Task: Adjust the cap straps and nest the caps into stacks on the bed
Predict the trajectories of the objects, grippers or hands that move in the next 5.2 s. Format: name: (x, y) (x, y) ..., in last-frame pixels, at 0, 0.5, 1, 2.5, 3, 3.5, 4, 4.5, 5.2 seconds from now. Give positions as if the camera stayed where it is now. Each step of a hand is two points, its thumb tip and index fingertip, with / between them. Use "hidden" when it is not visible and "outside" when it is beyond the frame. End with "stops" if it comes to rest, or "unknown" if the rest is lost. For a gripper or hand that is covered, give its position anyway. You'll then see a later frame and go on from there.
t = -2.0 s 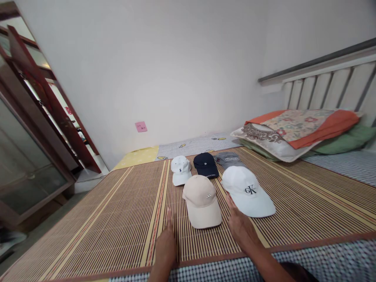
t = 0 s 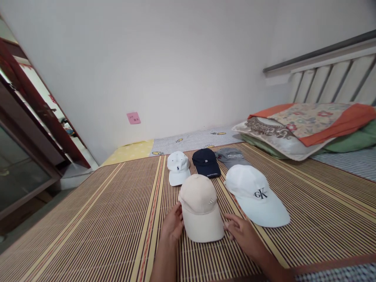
beige cap: (200, 206) (196, 205) (199, 218) (203, 215) (198, 216) stops
left hand: (182, 203)/(184, 203) (181, 203)/(181, 194) (181, 208)/(178, 202) (190, 219)/(193, 215) (193, 217)/(191, 221) (195, 216)/(193, 222) (198, 214)/(196, 221) (198, 214)/(195, 220) (190, 212)/(190, 220)
right hand: (226, 222)/(221, 217) (225, 202)/(219, 205) (221, 181)/(206, 189) (214, 199)/(208, 195) (206, 210)/(199, 205) (199, 224)/(195, 212) (202, 220)/(202, 222) (207, 220)/(202, 222) (210, 212)/(202, 205)

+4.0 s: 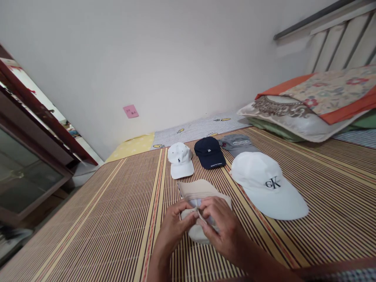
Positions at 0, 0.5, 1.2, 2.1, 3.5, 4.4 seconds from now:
beige cap: (199, 213) (199, 214) (199, 213) (192, 212) (187, 191) (97, 218)
white CK cap: (267, 183) (267, 183) (267, 183) (267, 183) (267, 183) (250, 185)
left hand: (199, 211)/(197, 219) (199, 212)/(196, 218) (189, 210)/(190, 217) (174, 202)/(175, 197) (158, 200)/(156, 206) (140, 215)/(141, 206)
right hand: (204, 218)/(203, 221) (209, 219)/(203, 221) (213, 209)/(203, 201) (217, 191)/(211, 190) (209, 209)/(197, 198) (256, 174)/(258, 173)

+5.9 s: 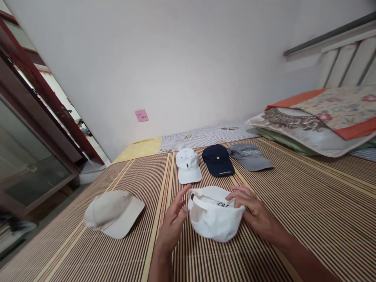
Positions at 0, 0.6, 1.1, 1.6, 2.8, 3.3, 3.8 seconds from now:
white CK cap: (216, 215) (226, 227) (235, 220) (233, 222) (163, 226) (120, 225) (118, 223)
left hand: (192, 205)/(191, 188) (206, 215)/(202, 217) (222, 228)/(220, 223) (226, 228)/(224, 222) (130, 197)/(140, 194) (108, 220)/(113, 222) (147, 212)/(149, 201)
right hand: (233, 205)/(235, 214) (250, 192)/(244, 185) (221, 218)/(213, 213) (227, 218)/(216, 213) (238, 196)/(229, 197) (227, 208)/(224, 209) (226, 209)/(224, 210)

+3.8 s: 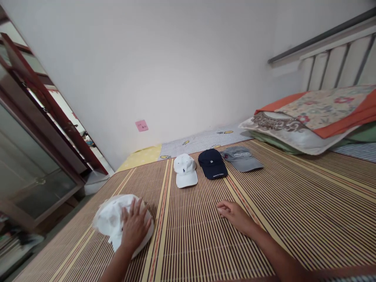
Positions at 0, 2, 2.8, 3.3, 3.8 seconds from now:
white CK cap: (120, 222) (114, 238) stops
white cap with small polo logo: (185, 169) (227, 213) (215, 217) (208, 225) (204, 229)
left hand: (147, 216)/(148, 206) (195, 223)/(193, 220) (209, 235)/(222, 229) (206, 224)/(206, 226) (199, 219)/(196, 222)

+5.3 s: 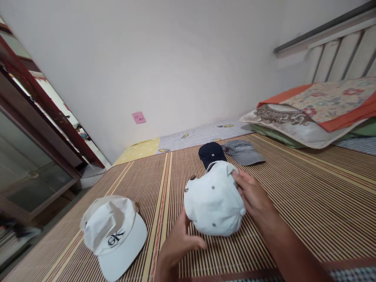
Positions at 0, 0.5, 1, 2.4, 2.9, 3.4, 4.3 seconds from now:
white cap with small polo logo: (214, 201) (171, 188) (149, 195) stops
navy cap: (211, 154) (211, 154) (211, 154) (205, 207) (216, 231) (216, 232) (211, 221)
left hand: (208, 238)/(199, 197) (167, 198)/(165, 195) (159, 204)/(156, 202) (184, 201)/(176, 192) (210, 209)/(208, 202) (205, 212)/(206, 200) (185, 198)/(187, 200)
right hand: (229, 171)/(222, 172) (218, 178)/(215, 178) (222, 178)/(220, 179) (218, 188)/(216, 189) (207, 212)/(189, 205) (209, 212)/(193, 211) (210, 198)/(214, 207)

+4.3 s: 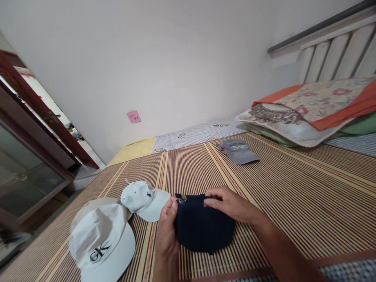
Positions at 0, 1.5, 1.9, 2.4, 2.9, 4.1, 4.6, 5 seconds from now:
navy cap: (204, 223) (208, 197) (169, 184) (144, 192) stops
gray cap: (237, 151) (237, 151) (237, 151) (237, 151) hidden (207, 196) (197, 187) (203, 197)
left hand: (178, 200)/(180, 202) (198, 223)/(199, 205) (157, 202)/(155, 195) (138, 211)/(133, 211) (158, 198)/(158, 196) (193, 200)/(190, 196) (185, 190)/(183, 186) (195, 196)/(200, 193)
right hand: (204, 199)/(208, 208) (224, 170)/(220, 170) (218, 174)/(212, 171) (217, 184)/(216, 183) unknown

